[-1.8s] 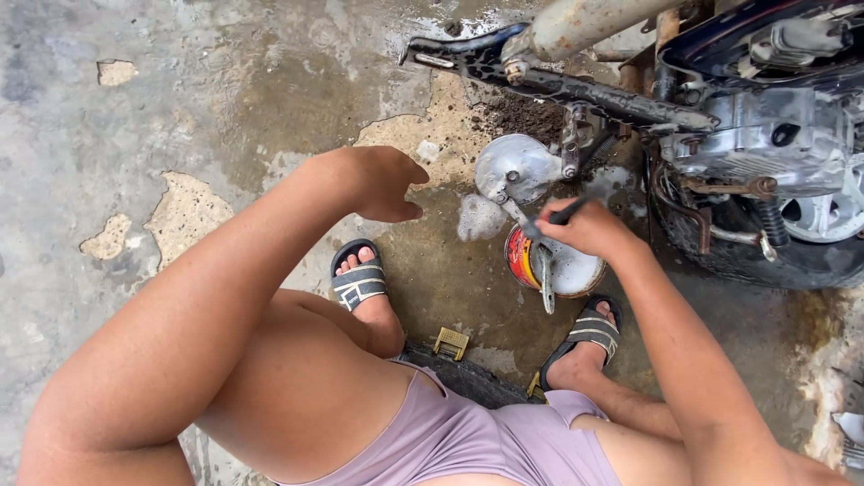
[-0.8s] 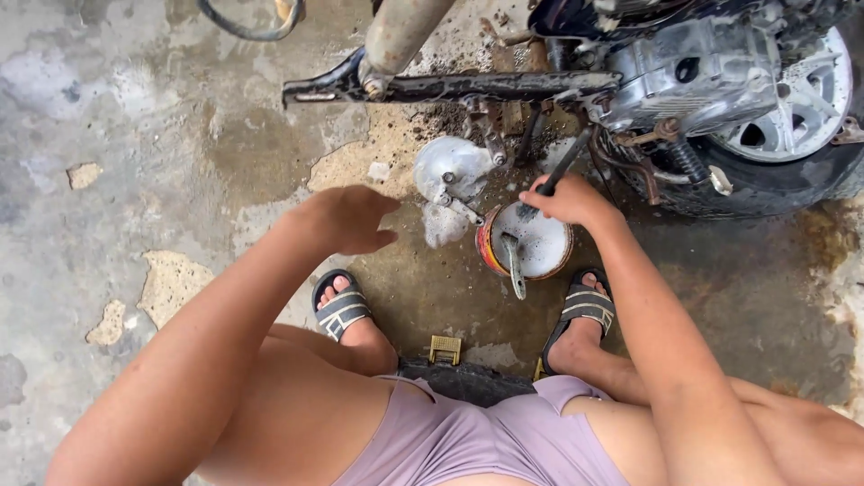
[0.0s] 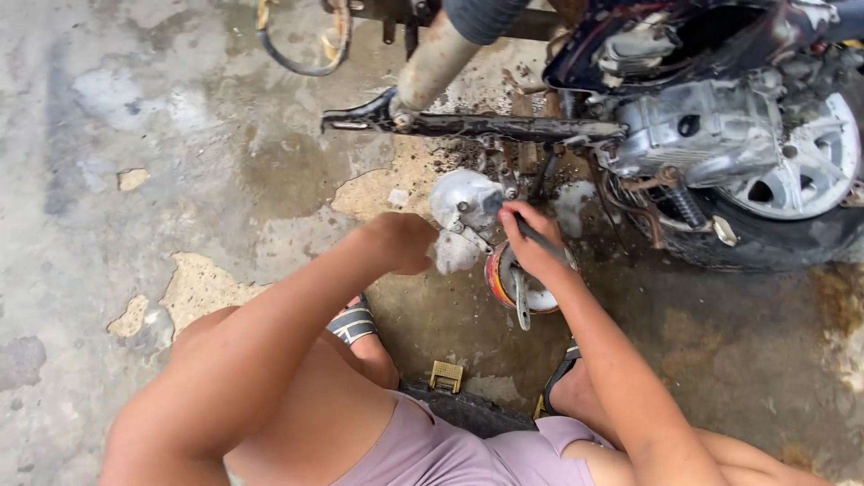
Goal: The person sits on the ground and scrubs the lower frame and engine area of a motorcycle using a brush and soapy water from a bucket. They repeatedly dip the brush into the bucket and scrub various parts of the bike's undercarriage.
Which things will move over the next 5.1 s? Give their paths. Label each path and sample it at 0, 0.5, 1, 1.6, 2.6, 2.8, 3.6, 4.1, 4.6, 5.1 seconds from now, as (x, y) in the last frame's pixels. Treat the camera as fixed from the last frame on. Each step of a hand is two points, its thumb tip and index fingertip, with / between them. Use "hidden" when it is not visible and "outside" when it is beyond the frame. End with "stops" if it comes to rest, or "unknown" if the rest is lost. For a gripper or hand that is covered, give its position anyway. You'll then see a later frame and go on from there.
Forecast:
black-handled brush with red collar: (525, 229) (535, 215) (551, 217) (546, 278) (652, 90) (717, 73) (586, 136) (601, 145) (590, 160) (544, 287)
left hand: (428, 261)/(430, 239) (423, 264)/(423, 243) (428, 255)/(430, 229) (487, 250)/(488, 230) (495, 208)/(512, 181) (484, 215)/(503, 184) (452, 207)/(473, 179) (461, 206)/(476, 177) (462, 212)/(480, 186) (454, 215)/(473, 190)
right hand: (503, 214)/(500, 207) (510, 201)/(507, 202) (526, 214)/(525, 218) (535, 262)/(542, 279) (604, 80)/(600, 54) (651, 34)/outside (567, 110)/(571, 81) (576, 113)/(591, 80) (568, 140)/(576, 118) (534, 284)/(542, 294)

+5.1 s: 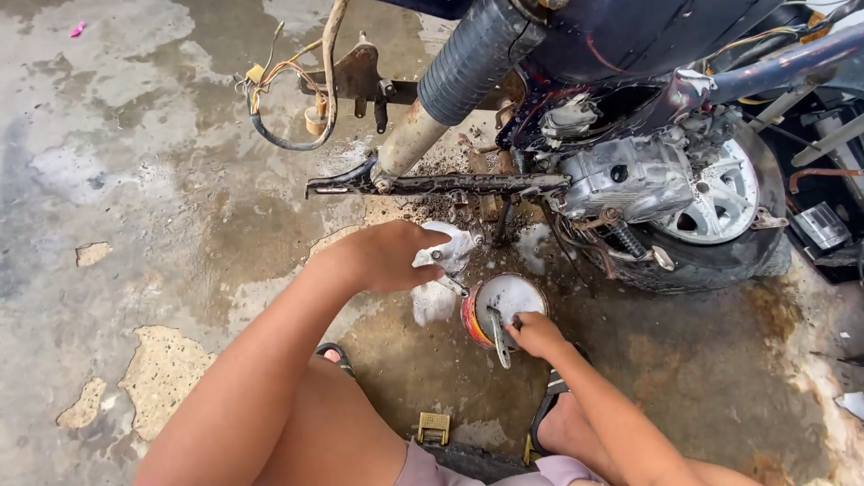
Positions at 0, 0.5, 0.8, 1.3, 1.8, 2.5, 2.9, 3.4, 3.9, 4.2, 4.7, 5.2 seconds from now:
black-handled brush with red collar: (518, 325) (703, 160) (640, 149) (712, 139) (761, 114) (734, 143) (710, 145) (644, 162) (677, 160) (721, 140) (705, 153) (696, 182)
left hand: (435, 265)/(448, 241) (446, 264)/(459, 239) (445, 271)/(458, 244) (443, 265)/(459, 236) (519, 245)/(525, 210) (569, 194)/(583, 173) (568, 199)/(582, 177) (563, 199)/(575, 175) (534, 210)/(551, 186) (539, 212)/(550, 182) (533, 216)/(543, 187) (537, 219)/(550, 191)
right hand: (509, 323)/(517, 332) (637, 121)/(635, 94) (602, 116)/(605, 93) (694, 97)/(684, 78) (746, 72)/(715, 64) (690, 114)/(674, 107) (682, 120)/(663, 112) (621, 140)/(607, 150) (656, 134)/(646, 133) (708, 97)/(691, 92) (689, 125)/(677, 120) (684, 148)/(660, 150)

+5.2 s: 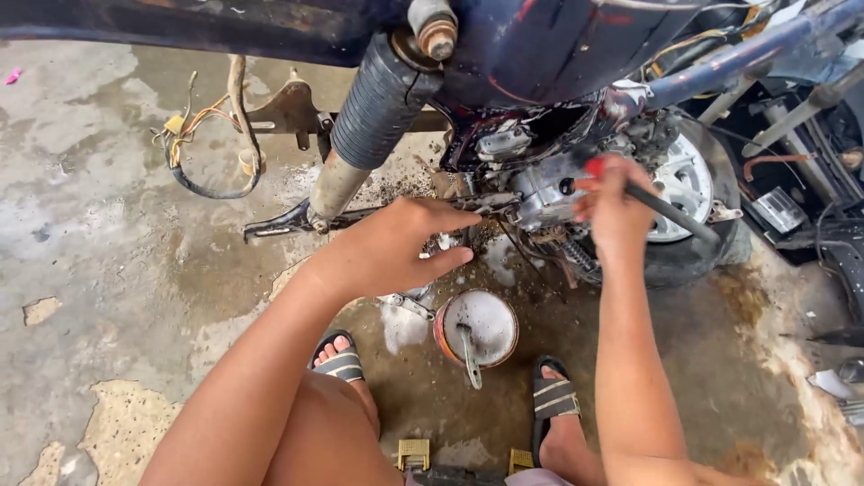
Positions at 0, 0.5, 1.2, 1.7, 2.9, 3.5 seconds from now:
black-handled brush with red collar: (636, 192) (591, 194) (521, 214) (544, 231) (546, 233) (557, 217)
left hand: (469, 253)/(483, 221) (452, 252)/(472, 221) (442, 247)/(468, 216) (435, 249)/(458, 221) (435, 255)/(458, 224) (442, 267)/(450, 228)
right hand: (620, 160)/(599, 162) (576, 165)/(564, 156) (505, 189)/(502, 175) (528, 201)/(526, 179) (528, 206)/(522, 187) (539, 186)/(526, 170)

